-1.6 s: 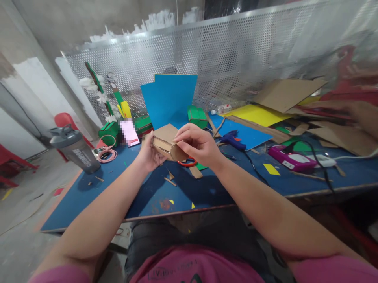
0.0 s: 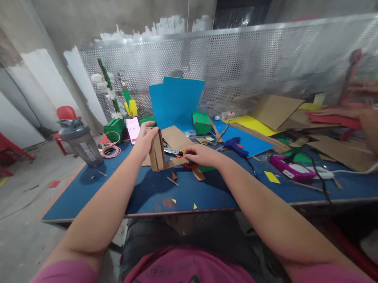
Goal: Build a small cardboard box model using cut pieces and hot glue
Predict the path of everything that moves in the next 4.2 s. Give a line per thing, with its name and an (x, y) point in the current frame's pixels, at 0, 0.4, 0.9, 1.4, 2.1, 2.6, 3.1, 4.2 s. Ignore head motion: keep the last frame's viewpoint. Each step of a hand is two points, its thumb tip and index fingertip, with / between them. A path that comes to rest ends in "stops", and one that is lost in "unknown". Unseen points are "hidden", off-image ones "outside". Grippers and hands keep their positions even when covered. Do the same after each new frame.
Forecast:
small cardboard box model: (157, 151) (149, 151) (153, 151) (159, 149) (157, 145) (165, 153) (160, 142) (160, 142)
narrow cardboard strip: (178, 162) (177, 175) (177, 156) (177, 150) (177, 149) (177, 148) (175, 147) (177, 151)
blue hot glue gun: (235, 146) (235, 146) (235, 146) (235, 146) (235, 146) (235, 146) (235, 146) (221, 122)
left hand: (158, 128)/(154, 124) (152, 130)/(148, 133) (150, 138)/(148, 136) (171, 155)/(160, 148) (155, 150)/(151, 140) (159, 150)/(154, 143) (177, 139)/(179, 143) (179, 138)/(186, 141)
right hand: (184, 159)/(185, 162) (181, 178)/(187, 175) (182, 163)/(189, 163) (180, 154)/(188, 157) (180, 155)/(189, 157) (180, 151)/(188, 154) (183, 149)/(193, 155) (212, 130)/(216, 133)

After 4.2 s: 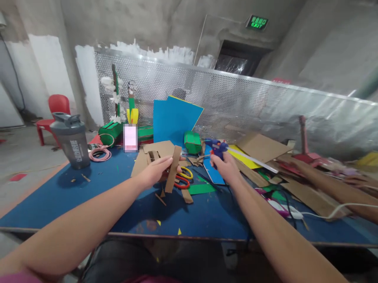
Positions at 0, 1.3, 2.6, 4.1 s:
narrow cardboard strip: (173, 169) (178, 171) (177, 170) (163, 150)
blue hot glue gun: (217, 150) (218, 162) (218, 161) (202, 176)
left hand: (178, 157)/(183, 161) (184, 159)/(187, 162) (179, 157)/(186, 160) (159, 137)/(169, 138)
right hand: (208, 155)/(211, 158) (210, 163)/(198, 171) (211, 163)/(202, 173) (200, 181)/(192, 187)

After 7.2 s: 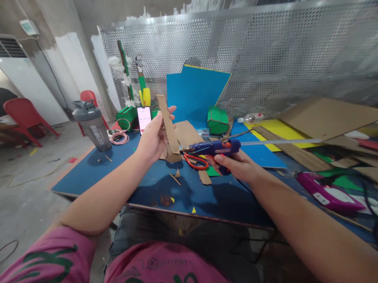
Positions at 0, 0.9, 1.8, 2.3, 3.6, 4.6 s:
small cardboard box model: (172, 155) (172, 155) (172, 155) (172, 155) (173, 151) (177, 143)
narrow cardboard strip: (168, 124) (170, 125) (168, 125) (180, 132) (186, 151) (200, 139)
blue hot glue gun: (217, 149) (218, 152) (234, 124) hidden (261, 152) (261, 152)
left hand: (161, 108)/(173, 108) (162, 110)/(174, 109) (161, 110)/(174, 108) (180, 119)/(186, 119) (175, 139)/(173, 138) (175, 121)/(174, 115)
right hand: (214, 156)/(214, 166) (213, 158)/(212, 166) (223, 128)/(222, 135) unknown

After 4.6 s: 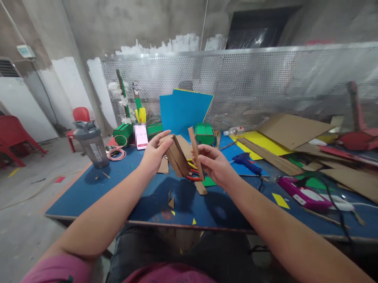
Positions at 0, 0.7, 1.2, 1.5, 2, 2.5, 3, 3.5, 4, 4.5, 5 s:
small cardboard box model: (176, 157) (177, 149) (177, 152) (178, 152) (180, 154) (182, 156) (184, 158) (192, 161) (190, 159) (188, 156) (181, 150)
narrow cardboard strip: (196, 153) (191, 151) (192, 153) (191, 153) (190, 150) (190, 151) (191, 151) (192, 150) (192, 150) (192, 147) (182, 140)
left hand: (174, 139)/(171, 133) (189, 161)/(178, 136) (190, 162)/(181, 135) (191, 163)/(182, 136) (192, 165)/(184, 133) (191, 163)/(186, 140) (191, 158)/(184, 144) (185, 144)/(180, 140) (180, 137)/(176, 138) (173, 132)/(172, 136) (162, 127)/(164, 132)
right hand: (193, 157)/(193, 153) (193, 156)/(190, 151) (193, 157)/(190, 153) (194, 158)/(190, 153) (196, 158)/(190, 152) (196, 158)/(189, 153) (197, 157)/(192, 153) (201, 161)/(197, 154) (202, 160)/(198, 155) (211, 150)/(201, 151) (191, 173)/(198, 143)

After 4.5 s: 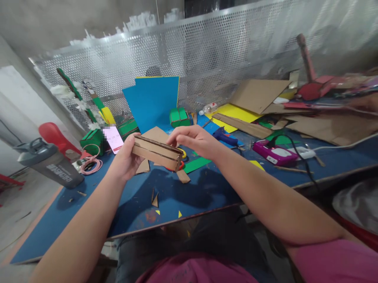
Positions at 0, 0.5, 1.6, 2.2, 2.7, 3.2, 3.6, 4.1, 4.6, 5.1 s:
small cardboard box model: (157, 154) (148, 149) (151, 153) (154, 158) (155, 158) (155, 158) (155, 159) (155, 160) (150, 154) (153, 154)
narrow cardboard strip: (158, 144) (146, 138) (148, 141) (151, 146) (152, 147) (152, 146) (152, 147) (151, 147) (148, 143) (150, 144)
left hand: (135, 132)/(138, 135) (122, 130)/(129, 134) (123, 132)/(135, 135) (128, 134)/(141, 138) (129, 133)/(142, 138) (128, 133)/(141, 137) (127, 133)/(142, 134) (128, 133)/(141, 134) (120, 130)/(133, 131) (121, 130)/(134, 131)
right hand: (173, 144)/(168, 146) (159, 174)/(158, 139) (164, 183)/(157, 149) (172, 153)/(162, 157) (174, 155)/(164, 159) (174, 156)/(163, 158) (174, 156)/(164, 158) (174, 159)/(164, 162) (162, 185)/(157, 149) (162, 184)/(160, 153)

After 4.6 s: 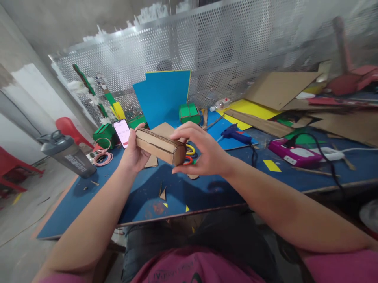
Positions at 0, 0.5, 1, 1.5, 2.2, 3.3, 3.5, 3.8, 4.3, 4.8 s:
small cardboard box model: (160, 147) (162, 147) (159, 139) (157, 149) (156, 149) (163, 144) (168, 146) (169, 144) (169, 146) (164, 139)
narrow cardboard strip: (158, 137) (159, 138) (158, 128) (159, 137) (160, 139) (159, 136) (164, 137) (164, 136) (165, 138) (163, 131)
left hand: (131, 123)/(143, 124) (131, 123)/(144, 125) (141, 157)/(130, 127) (156, 180)/(137, 135) (151, 169)/(136, 138) (151, 151)/(150, 136) (152, 152)/(152, 138) (154, 150)/(153, 136) (155, 153)/(155, 139) (153, 155)/(142, 133)
right hand: (171, 177)/(168, 142) (171, 176)/(171, 146) (181, 148)/(179, 128) (177, 156)/(177, 138) (179, 157)/(179, 138) (177, 158)/(174, 132) (175, 159)/(173, 136) (173, 159)/(172, 137) (175, 161)/(174, 139) (183, 145)/(182, 128)

